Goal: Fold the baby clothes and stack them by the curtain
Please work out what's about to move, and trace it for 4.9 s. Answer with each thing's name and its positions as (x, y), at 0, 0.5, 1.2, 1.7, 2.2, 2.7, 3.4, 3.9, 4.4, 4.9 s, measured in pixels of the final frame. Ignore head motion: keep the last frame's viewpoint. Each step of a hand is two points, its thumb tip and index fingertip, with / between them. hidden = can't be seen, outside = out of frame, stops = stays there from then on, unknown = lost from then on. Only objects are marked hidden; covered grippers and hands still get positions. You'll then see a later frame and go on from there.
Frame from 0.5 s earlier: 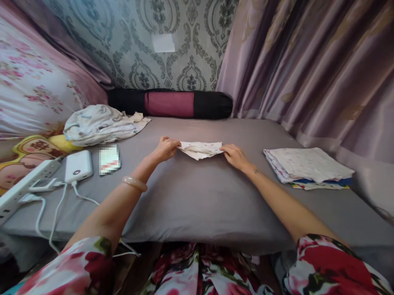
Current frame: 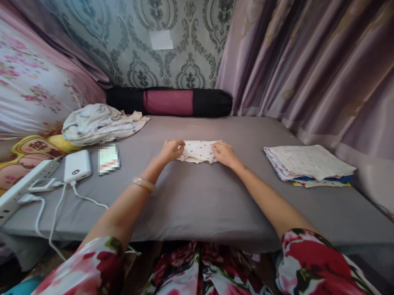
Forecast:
left hand: (183, 148)/(186, 147) (198, 151)/(196, 143) (193, 148)/(192, 142) (197, 149)/(198, 143) (194, 147)/(192, 141) (190, 145)/(186, 140) (182, 146)/(177, 141) (179, 143)/(179, 140) (176, 144)/(178, 140) (173, 144)/(176, 140)
right hand: (213, 148)/(210, 149) (201, 150)/(200, 142) (196, 150)/(195, 144) (201, 148)/(199, 141) (203, 148)/(204, 141) (207, 146)/(210, 140) (213, 145)/(218, 141) (208, 145)/(210, 139) (203, 145)/(206, 139) (199, 145)/(201, 141)

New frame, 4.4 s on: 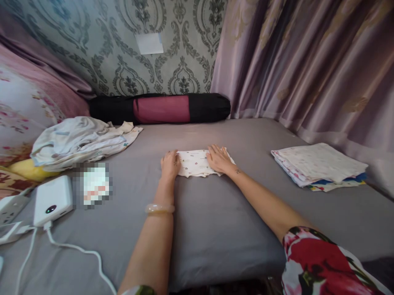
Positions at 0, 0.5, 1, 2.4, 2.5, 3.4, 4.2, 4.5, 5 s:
left hand: (177, 157)/(178, 151) (173, 156)/(176, 151) (169, 156)/(172, 152) (165, 157)/(167, 150) (165, 157)/(167, 150) (175, 156)/(176, 152) (177, 158)/(176, 153) (177, 158)/(171, 155) (177, 158)/(172, 162)
right hand: (208, 155)/(209, 148) (203, 156)/(204, 149) (193, 158)/(194, 151) (174, 160)/(175, 152) (174, 160)/(175, 153) (196, 158)/(197, 150) (207, 156)/(208, 150) (217, 156)/(218, 150) (229, 152)/(230, 156)

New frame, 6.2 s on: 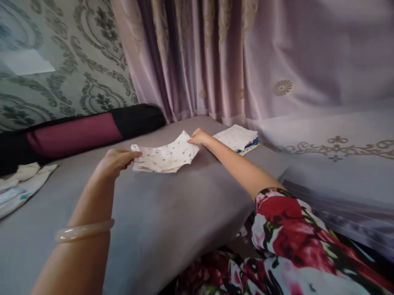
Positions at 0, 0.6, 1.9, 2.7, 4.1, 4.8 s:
white baby garment with small print: (165, 157) (230, 130) (232, 136) (226, 137) stops
left hand: (142, 154)/(135, 159) (211, 130)/(209, 134) (229, 144)/(224, 150) (180, 158)/(180, 162) (124, 173)/(117, 175) outside
right hand: (189, 143)/(191, 143) (240, 115)/(243, 111) (238, 126)/(238, 128) (225, 131)/(226, 128) (185, 154)/(186, 149) (142, 179)/(144, 170)

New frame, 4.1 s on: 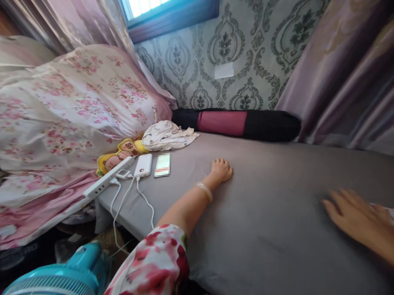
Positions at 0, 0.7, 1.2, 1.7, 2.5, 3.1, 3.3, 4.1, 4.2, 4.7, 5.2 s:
plain white long-sleeved baby shirt: (161, 128) (161, 128) (161, 128) (176, 124) (245, 143) (256, 168) (256, 168) (269, 164) (272, 164) (285, 173) (280, 174)
left hand: (233, 168)/(226, 165) (162, 136)/(163, 134) (156, 144)/(152, 141) (181, 120)/(179, 119) (235, 94)/(234, 91) unknown
right hand: (314, 198)/(314, 190) (245, 184)/(247, 176) (245, 184)/(247, 176) (245, 183)/(246, 176) (262, 170)/(250, 172) (267, 163)/(267, 166) (252, 169)/(258, 169) (297, 156)/(291, 155) (304, 152)/(298, 152) (321, 160)/(316, 162) (314, 162)/(307, 162)

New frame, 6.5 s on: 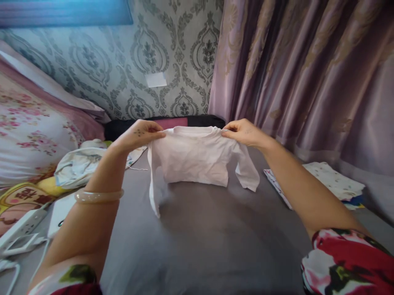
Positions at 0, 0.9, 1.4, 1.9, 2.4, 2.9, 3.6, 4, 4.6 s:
plain white long-sleeved baby shirt: (196, 156) (192, 138) (194, 134) (198, 141) (200, 130) (195, 162) (200, 201) (198, 199) (194, 184)
right hand: (220, 134)/(221, 135) (219, 107)/(218, 109) (218, 114)/(215, 117) (221, 112)/(221, 118) (223, 101)/(222, 105) (222, 114)/(224, 121) (209, 159)/(210, 160) (204, 159)/(205, 159) (202, 152)/(202, 152)

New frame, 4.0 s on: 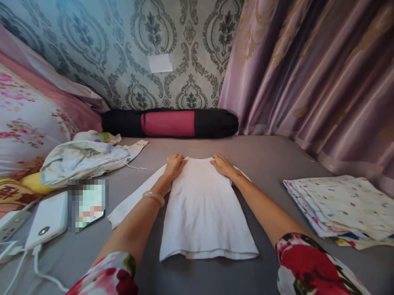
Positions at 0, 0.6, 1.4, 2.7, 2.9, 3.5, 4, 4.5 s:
plain white long-sleeved baby shirt: (202, 206) (198, 189) (197, 184) stops
left hand: (186, 160)/(184, 160) (186, 152)/(185, 151) (231, 208)/(229, 200) (240, 220)/(237, 224) (245, 227)/(238, 224) stops
right hand: (211, 161)/(212, 161) (209, 153)/(209, 152) (252, 185)/(249, 181) (274, 171)/(270, 168) unknown

